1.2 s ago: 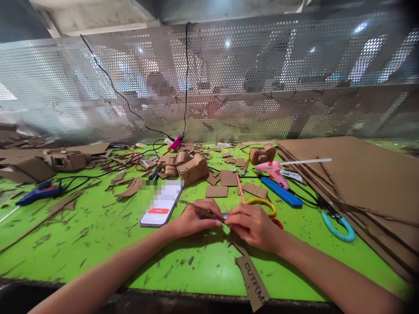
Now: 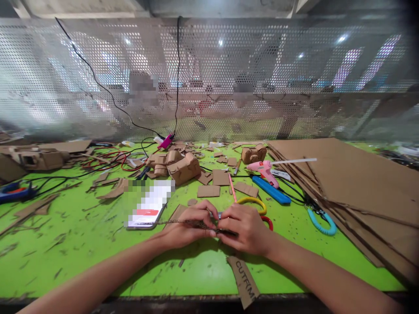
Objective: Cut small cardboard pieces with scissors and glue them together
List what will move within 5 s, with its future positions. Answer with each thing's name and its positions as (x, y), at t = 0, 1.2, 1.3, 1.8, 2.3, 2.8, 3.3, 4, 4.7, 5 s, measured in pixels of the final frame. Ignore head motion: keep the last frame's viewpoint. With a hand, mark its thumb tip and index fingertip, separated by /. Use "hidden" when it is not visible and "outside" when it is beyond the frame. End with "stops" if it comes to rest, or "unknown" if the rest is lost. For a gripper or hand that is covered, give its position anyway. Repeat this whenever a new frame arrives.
red and yellow scissors: (252, 210) (252, 210) (252, 210) (252, 210) (234, 219) stops
left hand: (217, 234)/(212, 235) (217, 218)/(218, 218) (218, 221)/(219, 221) (218, 225)/(219, 227) (199, 190)/(200, 192) (185, 175)/(188, 183) (195, 182)/(199, 191) (197, 185)/(200, 194) (200, 194)/(204, 202) (204, 202)/(209, 202)
right hand: (217, 235)/(219, 231) (246, 188)/(247, 190) (245, 188)/(247, 190) (250, 185)/(250, 183) (231, 215)/(232, 212) (243, 223)/(243, 211) stops

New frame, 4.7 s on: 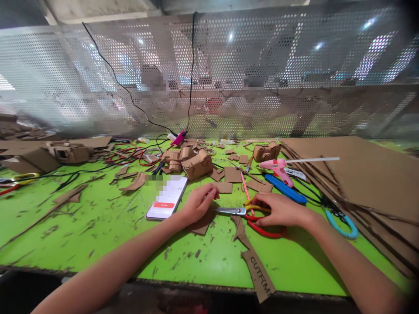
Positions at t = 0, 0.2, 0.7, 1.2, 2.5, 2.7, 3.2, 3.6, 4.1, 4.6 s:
red and yellow scissors: (251, 215) (251, 215) (250, 214) (260, 181) (251, 193) (250, 192) (252, 195) (250, 199) stops
square cardboard piece: (202, 224) (202, 224) (204, 223) (203, 195) (206, 174) (205, 169) (200, 161) (204, 166) (201, 166) (206, 170)
left hand: (215, 190)/(217, 198) (218, 198)/(223, 199) (199, 227)/(210, 205) (206, 189)/(202, 189) (204, 169)/(201, 171) (204, 169)/(197, 174) (207, 171)/(205, 168) (213, 178)/(209, 173) (213, 177)/(208, 172) (215, 181)/(212, 175)
right hand: (257, 223)/(255, 209) (257, 224)/(255, 210) (257, 222)/(253, 209) (263, 189)/(262, 178) (246, 202)/(247, 193) (246, 202)/(247, 193) (245, 203)/(246, 192) (243, 206)/(243, 193) stops

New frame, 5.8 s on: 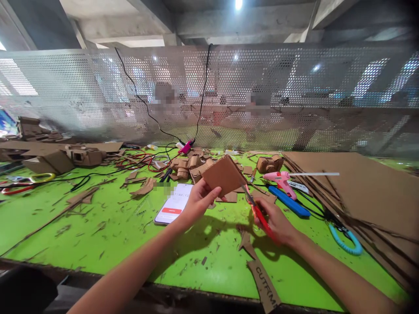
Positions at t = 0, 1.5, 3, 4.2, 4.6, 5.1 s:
red and yellow scissors: (256, 208) (260, 212) (259, 211) (258, 213) (258, 214) (258, 217)
square cardboard piece: (223, 176) (231, 189) (218, 177) (219, 178) (219, 178) (222, 185)
left hand: (223, 188)/(219, 183) (234, 202)/(228, 199) (221, 186)/(218, 183) (222, 187)/(219, 185) (223, 187)/(218, 185) (229, 194)/(221, 192)
right hand: (249, 217)/(250, 208) (251, 215)/(258, 217) (250, 213)/(254, 215) (249, 215)/(256, 216) (249, 215)/(255, 215) (246, 218)/(256, 219)

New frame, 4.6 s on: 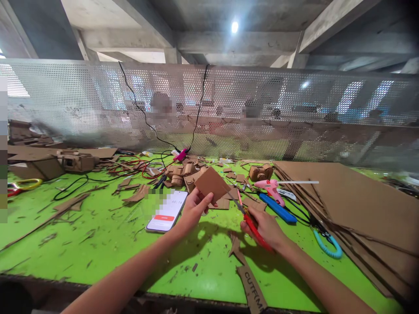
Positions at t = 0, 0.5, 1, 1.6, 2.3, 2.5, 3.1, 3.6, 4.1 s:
square cardboard piece: (212, 185) (214, 191) (220, 200) (221, 201) (219, 195) (218, 194) (209, 186) (216, 190) (218, 196)
left hand: (215, 193)/(211, 192) (220, 200)/(214, 199) (225, 209)/(220, 207) (224, 212)/(221, 211) (222, 203)/(220, 196) (222, 203)/(219, 198) (214, 194)/(209, 192) (216, 200)/(214, 197) (218, 203)/(219, 203)
right hand: (240, 221)/(245, 221) (237, 224)/(246, 225) (237, 223)/(247, 227) (237, 224)/(247, 228) (245, 215)/(253, 230) (242, 222)/(247, 229) (242, 223)/(249, 231) (242, 223)/(250, 229) (238, 230)/(244, 229)

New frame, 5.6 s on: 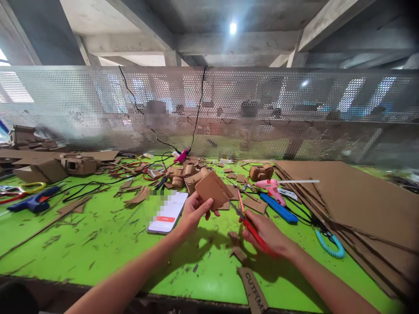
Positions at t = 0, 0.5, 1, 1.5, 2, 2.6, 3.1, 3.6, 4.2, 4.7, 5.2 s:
red and yellow scissors: (249, 226) (247, 227) (246, 229) (245, 227) (247, 225) (249, 223) (247, 230) (252, 218) (257, 231) stops
square cardboard piece: (213, 190) (214, 190) (218, 202) (216, 202) (222, 203) (228, 212) (193, 310) hidden hidden hidden hidden
left hand: (215, 200)/(211, 197) (217, 201)/(212, 199) (223, 211)/(218, 210) (221, 214)/(216, 212) (226, 216)/(223, 211) (231, 223)/(230, 216) (214, 197)/(214, 192) (221, 218)/(228, 211) (214, 209)/(219, 207) (213, 196)/(211, 193) (223, 209)/(225, 210)

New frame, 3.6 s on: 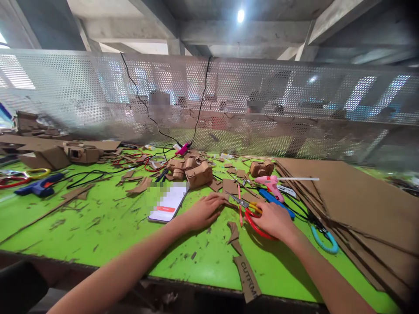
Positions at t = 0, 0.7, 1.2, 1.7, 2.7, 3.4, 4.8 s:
red and yellow scissors: (250, 212) (254, 224) stops
small cardboard strip: (217, 199) (220, 201) (215, 196) (216, 202) (227, 213) (226, 214) (225, 209)
left hand: (220, 211)/(227, 205) (213, 202)/(218, 200) (213, 190)/(211, 186) (222, 202)/(224, 203) (225, 215)/(227, 214) (222, 213)/(221, 216) (223, 210)/(224, 213)
right hand: (249, 213)/(255, 214) (261, 198)/(266, 204) (242, 177)/(247, 173) (239, 173)/(243, 169) (228, 213)/(228, 212) (226, 219)/(229, 221) (227, 213)/(230, 217)

